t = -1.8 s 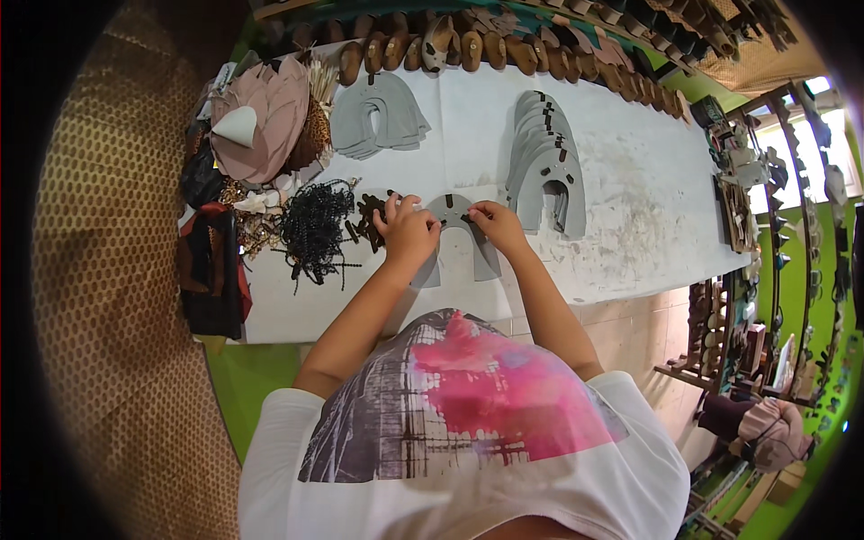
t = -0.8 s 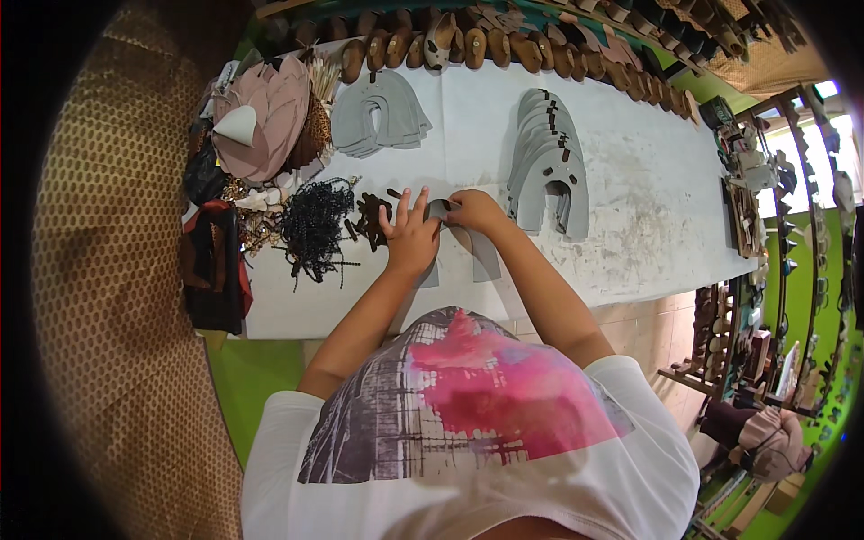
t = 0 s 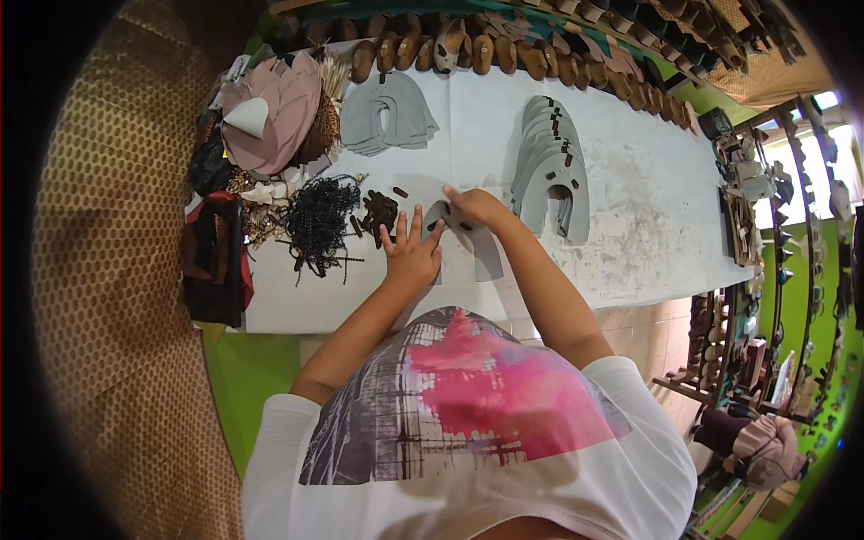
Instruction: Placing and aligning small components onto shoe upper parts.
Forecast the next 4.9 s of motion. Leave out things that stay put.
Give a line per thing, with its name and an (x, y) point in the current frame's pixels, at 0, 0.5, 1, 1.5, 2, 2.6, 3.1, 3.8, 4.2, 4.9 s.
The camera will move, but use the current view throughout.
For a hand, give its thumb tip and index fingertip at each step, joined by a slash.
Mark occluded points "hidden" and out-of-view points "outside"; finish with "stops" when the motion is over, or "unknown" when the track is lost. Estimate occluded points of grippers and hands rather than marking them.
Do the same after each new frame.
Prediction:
right hand: (442, 208)/(455, 214) (450, 217)/(449, 214) (455, 210)/(451, 208) (442, 193)/(459, 200) (446, 218)/(464, 211) (476, 230)/(478, 219) (466, 242)/(472, 219) stops

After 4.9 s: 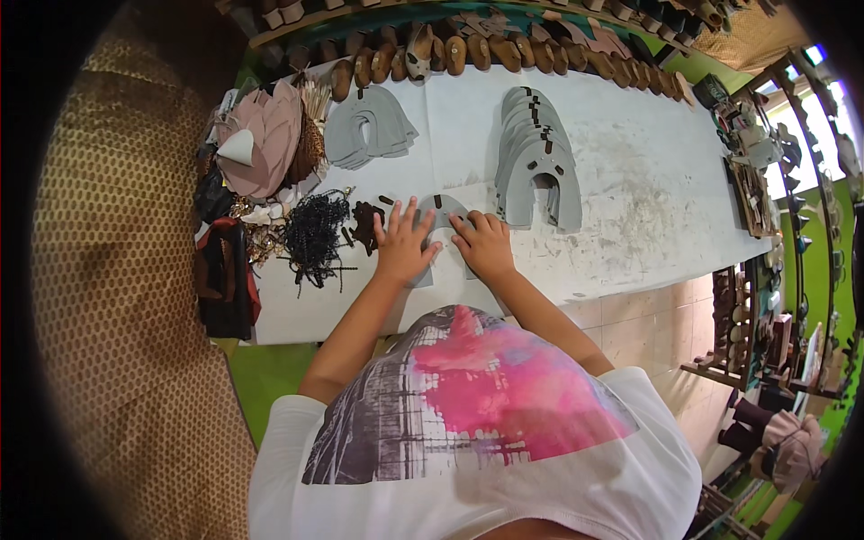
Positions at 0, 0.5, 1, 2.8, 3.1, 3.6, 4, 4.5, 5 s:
grey U-shaped shoe upper: (439, 215) (440, 216) (440, 216) (542, 160) stops
small dark brown tab: (489, 186) (533, 161) stops
left hand: (435, 243)/(429, 213) (444, 258)/(419, 223) (446, 248)/(422, 214) (528, 191)/(534, 155) (526, 192)/(528, 157) (529, 202)/(525, 167) (450, 229)/(445, 207) (372, 190)/(371, 177) (349, 163)/(348, 158)
right hand: (457, 239)/(458, 217) (460, 250)/(466, 223) (453, 237)/(461, 208) (537, 188)/(549, 161) (531, 190)/(545, 160) (537, 193)/(552, 163) (543, 190)/(558, 163) (489, 161)/(495, 143) (401, 151)/(396, 138)

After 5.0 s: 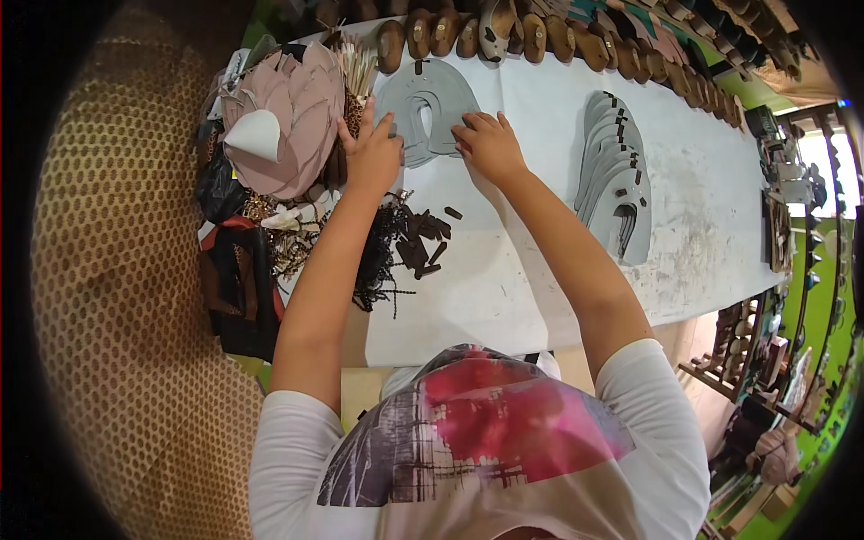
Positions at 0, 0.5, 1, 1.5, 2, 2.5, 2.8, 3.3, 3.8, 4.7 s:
grey U-shaped shoe upper: (423, 82) (428, 94) (446, 118) (491, 192) (501, 212) (514, 211) (500, 220) stops
small dark brown tab: hidden hidden hidden hidden hidden hidden (477, 203) (483, 224) (486, 225) (491, 245)
left hand: (398, 153)/(396, 147) (400, 136)/(398, 136) (415, 165)/(414, 162) (462, 250)/(463, 244) (493, 286)/(484, 240) (491, 296)/(482, 252) (472, 257)/(462, 230) (471, 227)/(468, 221) (481, 234)/(476, 225) (485, 251)/(481, 244)
right hand: (462, 144)/(458, 128) (480, 138)/(473, 123) (499, 179)/(493, 168) (555, 238)/(548, 229) (501, 257)/(507, 227) (462, 224)/(464, 220) (484, 194)/(478, 199) (495, 220)/(487, 222) (495, 224)/(487, 228) (497, 248)/(495, 246)

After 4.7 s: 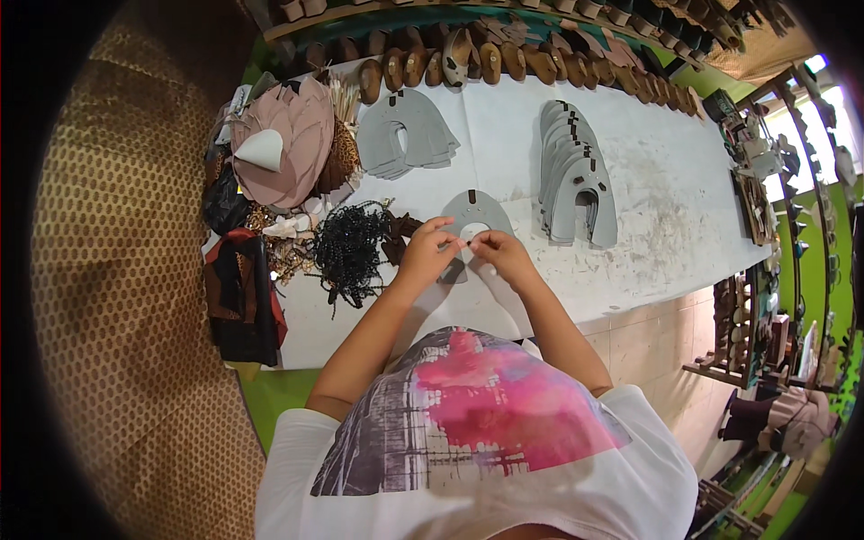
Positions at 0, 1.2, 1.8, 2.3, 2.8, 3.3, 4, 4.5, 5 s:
grey U-shaped shoe upper: (473, 211) (477, 209) (478, 208) (484, 209) (485, 226) (491, 224) (490, 219) (489, 217) (488, 212)
small dark brown tab: (467, 243) (486, 216) (487, 217) hidden hidden hidden hidden hidden (490, 214)
left hand: (462, 247)/(458, 242) (468, 210)/(460, 194) (475, 213)/(463, 197) (479, 217)/(467, 206) (488, 224)/(474, 215) (483, 220)/(482, 216) (476, 213)/(473, 215) (474, 210)/(469, 211) (476, 201)/(467, 204)
right hand: (473, 245)/(472, 246) (490, 219)/(489, 216) (490, 225)/(490, 220) (487, 228)/(488, 222) (495, 235)/(494, 225) (501, 239)/(498, 229) (500, 240)/(496, 229) (498, 236)/(494, 226) (498, 236)/(492, 223)

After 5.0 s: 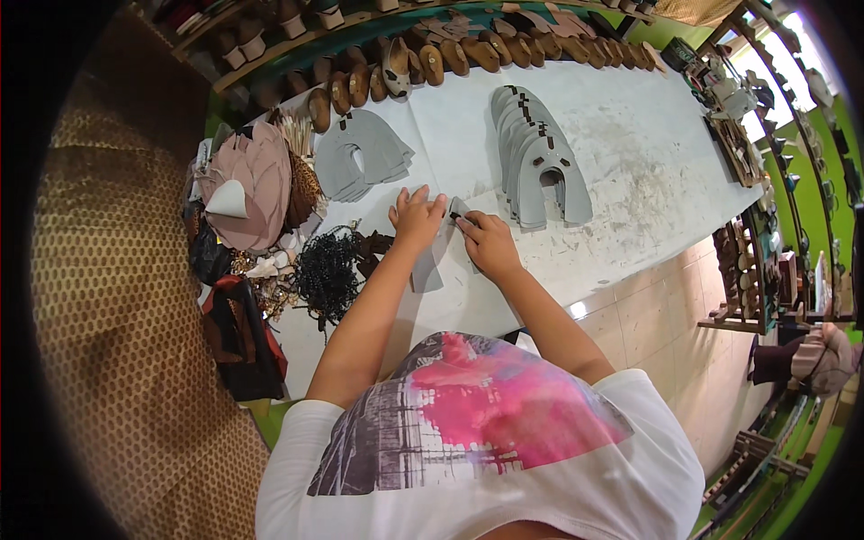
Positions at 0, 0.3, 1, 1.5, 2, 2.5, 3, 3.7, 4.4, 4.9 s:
grey U-shaped shoe upper: (451, 213) (446, 213) (443, 211) (438, 211) (435, 214) stops
small dark brown tab: hidden hidden hidden hidden hidden (395, 240) (400, 237) (419, 241) stops
left hand: (443, 204)/(435, 209) (446, 209)/(435, 214) (430, 208)/(427, 193) (453, 239)/(451, 211) (452, 247)/(434, 215) (377, 248)/(370, 235) (398, 250)/(391, 238) (416, 249)/(413, 243) stops
right hand: (470, 235)/(461, 222) (470, 234)/(460, 221) (470, 235)/(464, 218) (472, 236)/(463, 216) (457, 239)/(459, 217) (403, 239)/(401, 230) (408, 236)/(407, 232) (424, 241)/(422, 237) (426, 242)/(422, 230) (427, 236)/(425, 220)

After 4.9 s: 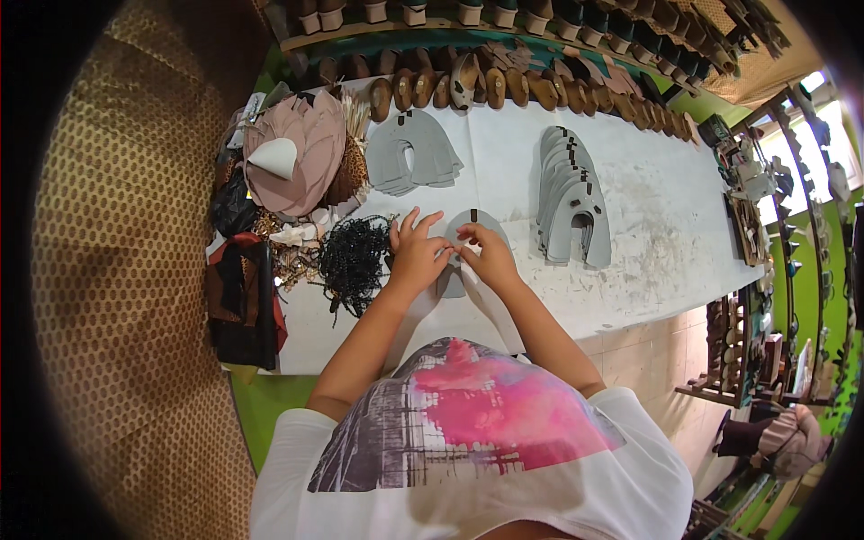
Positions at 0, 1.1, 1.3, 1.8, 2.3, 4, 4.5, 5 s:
left hand: (449, 253)/(448, 251) (456, 249)/(455, 247) (454, 250)/(453, 246) (449, 254)/(446, 252) (455, 239)/(449, 239) (460, 251)/(461, 241) (460, 265)/(459, 239) (466, 268)/(458, 239)
right hand: (458, 247)/(460, 232) (463, 255)/(465, 244) (461, 251)/(465, 247) (467, 253)/(468, 248) (489, 250)/(490, 246) (467, 242)/(475, 233) (465, 219)/(470, 226) (465, 231)/(466, 230)

